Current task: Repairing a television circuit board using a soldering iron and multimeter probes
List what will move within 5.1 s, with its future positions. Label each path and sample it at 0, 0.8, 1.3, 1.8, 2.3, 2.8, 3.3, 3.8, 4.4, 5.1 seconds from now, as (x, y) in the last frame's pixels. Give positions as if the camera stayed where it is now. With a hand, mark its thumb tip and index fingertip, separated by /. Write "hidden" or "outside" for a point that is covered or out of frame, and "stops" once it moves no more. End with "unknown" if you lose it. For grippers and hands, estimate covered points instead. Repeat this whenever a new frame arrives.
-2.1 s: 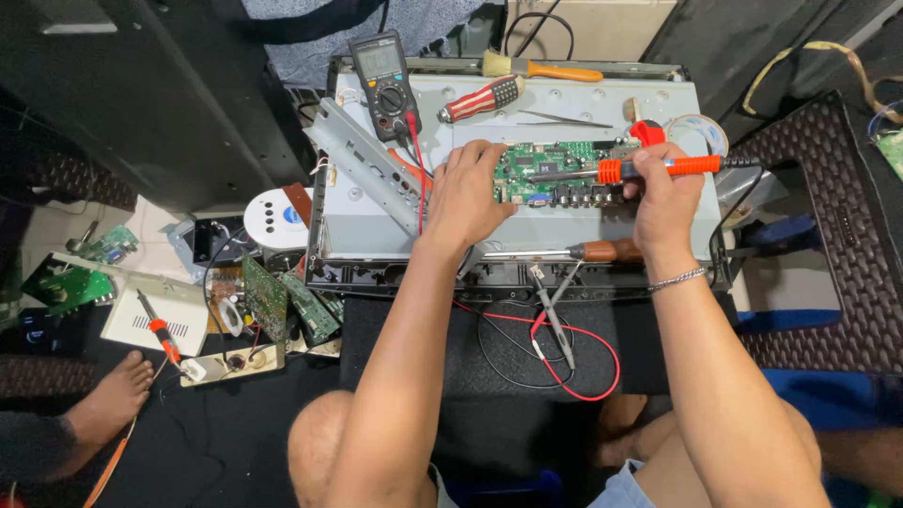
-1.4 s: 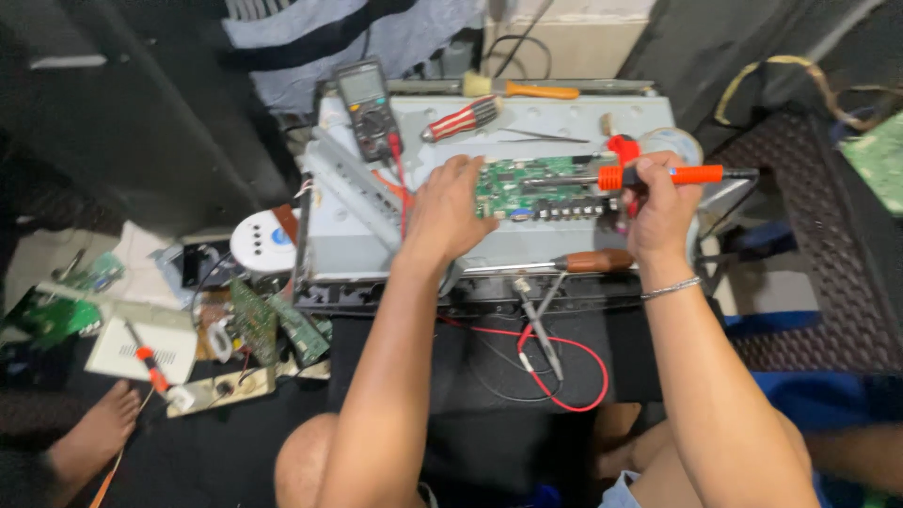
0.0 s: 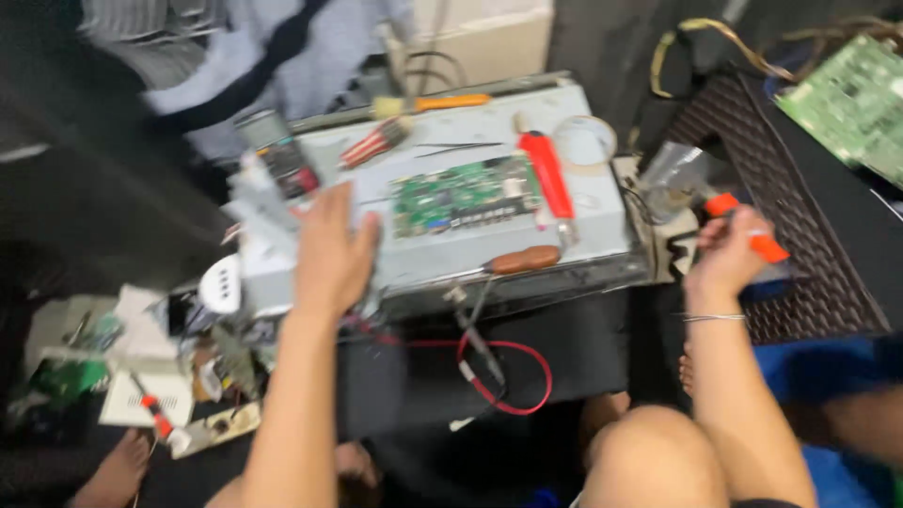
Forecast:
orange soldering iron with black cord: (734, 217) (521, 138) (497, 151) (496, 150) (492, 152) (480, 169) (470, 177) (470, 179) (471, 178) (475, 173)
green TV circuit board with connectors: (464, 196) (443, 190) (438, 189) stops
left hand: (373, 216)/(354, 186) (393, 230)/(370, 188) (398, 230)/(378, 204) stops
right hand: (743, 210)/(742, 216) (514, 122)/(523, 137) (491, 136)/(502, 147) (491, 135)/(499, 145) (487, 138)/(494, 148) (470, 159)/(477, 156) (463, 166)/(468, 162) (465, 167)/(469, 164) (466, 168)/(470, 164) (471, 161)/(474, 159)

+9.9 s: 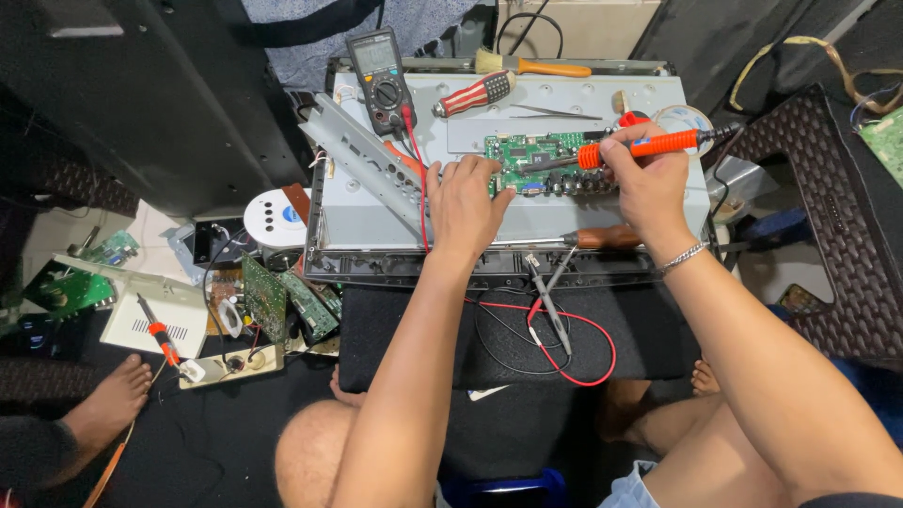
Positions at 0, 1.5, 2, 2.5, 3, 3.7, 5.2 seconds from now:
orange soldering iron with black cord: (610, 152) (685, 112) (667, 163) (621, 157) (612, 157) stops
right hand: (606, 142)/(608, 140) (686, 106)/(689, 99) (672, 148)/(671, 152) (619, 146)/(623, 140) (605, 144)/(610, 141) stops

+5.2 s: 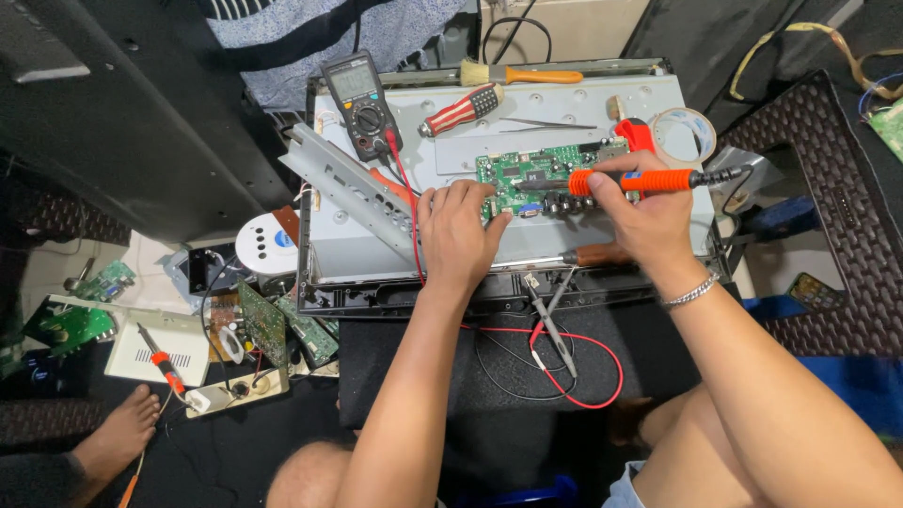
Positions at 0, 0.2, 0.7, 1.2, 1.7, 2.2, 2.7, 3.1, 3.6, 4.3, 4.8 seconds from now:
orange soldering iron with black cord: (601, 182) (600, 182) (601, 183) (601, 181) (602, 179) (753, 130) (884, 166) (858, 166) (816, 158) (823, 146) (790, 136)
left hand: (507, 219)/(491, 193) (506, 218)/(490, 193) (507, 218)/(490, 192) (507, 219)/(490, 194) (507, 218)/(490, 192) (503, 211)/(490, 182) (522, 214)/(505, 175) (734, 419)/(731, 421) (703, 408)/(689, 427) (523, 227)/(520, 202) (540, 122)/(540, 108)
right hand: (593, 170)/(598, 166) (591, 172)/(596, 166) (591, 173)/(596, 167) (593, 169)/(598, 163) (592, 172)/(599, 163) (751, 122)/(764, 116) (893, 161)/(898, 148) (870, 159)/(867, 149) (818, 149)/(821, 137) (822, 145)/(834, 128) (786, 134)/(799, 114)

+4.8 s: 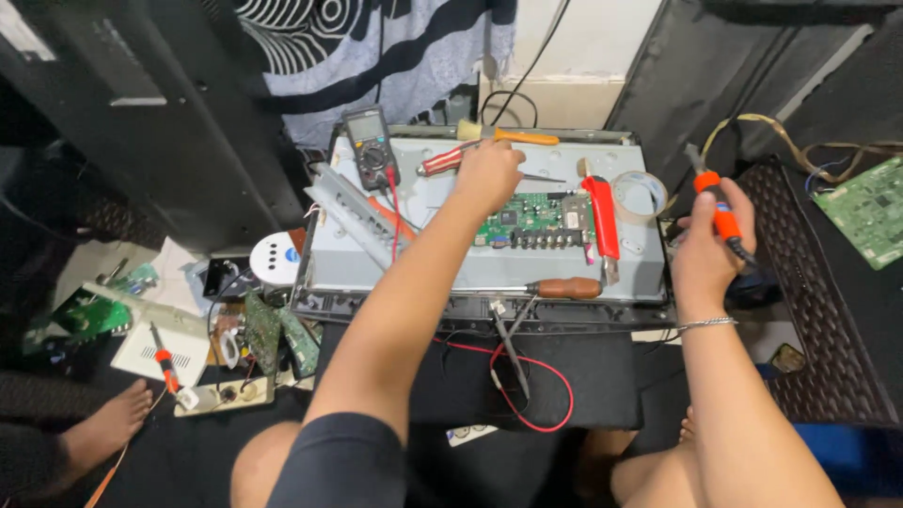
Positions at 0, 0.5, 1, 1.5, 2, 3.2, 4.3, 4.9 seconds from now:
orange soldering iron with black cord: (714, 199) (722, 200) (543, 219) (539, 205) (576, 202) (559, 193) (553, 199) (554, 198)
green TV circuit board with connectors: (533, 220) (533, 220) (533, 220) (533, 220) (533, 220) (512, 223) stops
metal tweezers: (531, 178) (501, 197) (458, 226) (457, 212) (454, 235) stops
long gray perforated metal bracket: (360, 216) (360, 216) (360, 216) (360, 216) (360, 216) (352, 227) (351, 229) (349, 235)
left hand: (519, 175)/(520, 164) (522, 137)/(523, 137) (478, 230)/(473, 221) (496, 221)/(491, 210) (472, 232)/(471, 225) stops
right hand: (709, 197)/(721, 182) (720, 196)/(736, 179) (516, 248)/(530, 210) (517, 222)/(524, 198) (585, 190)/(578, 186) (542, 210)/(543, 182) (540, 216)/(538, 189) (539, 217)/(539, 188)

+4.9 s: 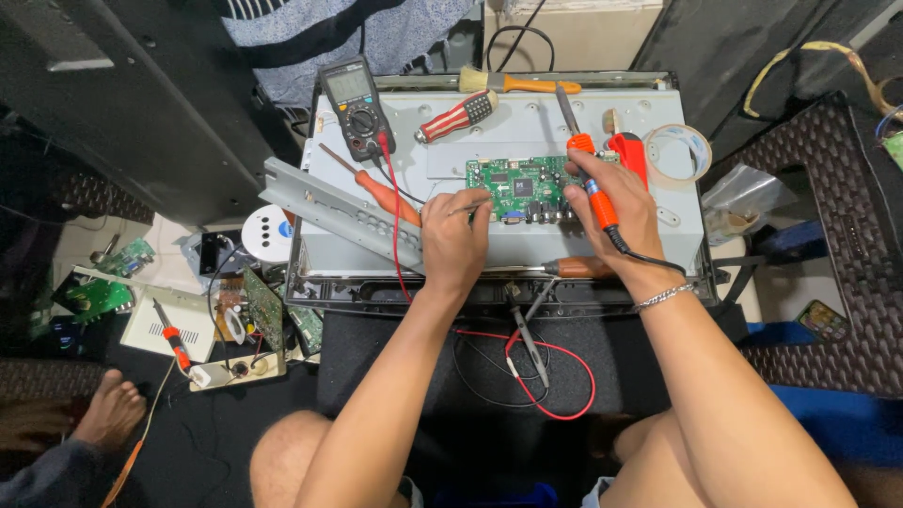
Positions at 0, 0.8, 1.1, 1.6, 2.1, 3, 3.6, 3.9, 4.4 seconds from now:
orange soldering iron with black cord: (587, 165) (572, 170) (567, 178) (536, 200) (571, 189) (548, 212) stops
green TV circuit board with connectors: (535, 190) (537, 191) (539, 194) (543, 210) (525, 216) (517, 226) stops
metal tweezers: (467, 207) (460, 200) (463, 201) (471, 204) (464, 198) (471, 192) (462, 188) stops
long gray perforated metal bracket: (344, 214) (349, 260) stops
right hand: (569, 189)/(569, 153) (555, 227)/(555, 160) (552, 230)/(550, 171) (525, 245)/(520, 198) (530, 242)/(556, 178) (510, 275)/(532, 204) stops

